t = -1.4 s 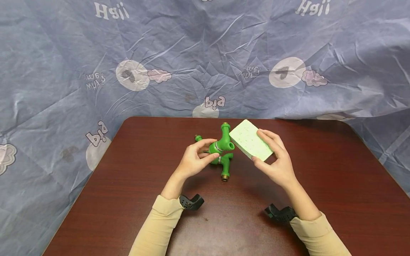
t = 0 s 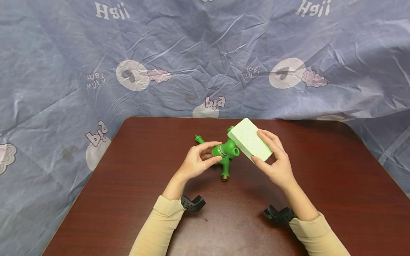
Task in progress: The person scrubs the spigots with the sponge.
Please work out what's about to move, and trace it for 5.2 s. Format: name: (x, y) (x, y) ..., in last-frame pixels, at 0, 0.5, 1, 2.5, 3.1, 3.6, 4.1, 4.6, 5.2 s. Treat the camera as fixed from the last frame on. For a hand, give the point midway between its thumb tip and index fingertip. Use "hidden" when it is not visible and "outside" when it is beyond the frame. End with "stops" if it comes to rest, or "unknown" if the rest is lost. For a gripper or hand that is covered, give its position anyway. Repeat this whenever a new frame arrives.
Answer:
light green sponge: (250, 140) (256, 137) (248, 141) (245, 141) (241, 144) (238, 146) (248, 140) (235, 146) (231, 152)
green spigot: (227, 149) (227, 149) (223, 145) (212, 139) (213, 140) (212, 140) (214, 139) (212, 141) (210, 134)
left hand: (226, 152) (225, 151) (223, 147) (214, 140) (217, 141) (218, 142) (216, 142) (216, 142) (209, 136)
right hand: (260, 146) (265, 142) (259, 146) (255, 148) (250, 151) (248, 152) (256, 146) (244, 154) (240, 158)

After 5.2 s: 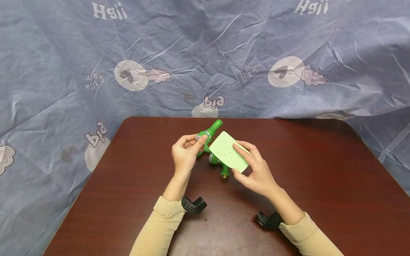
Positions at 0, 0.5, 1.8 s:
light green sponge: (229, 151) (247, 140) (253, 150)
green spigot: (208, 134) (191, 129) (176, 144)
left hand: (208, 136) (191, 133) (179, 148)
right hand: (239, 158) (255, 146) (261, 152)

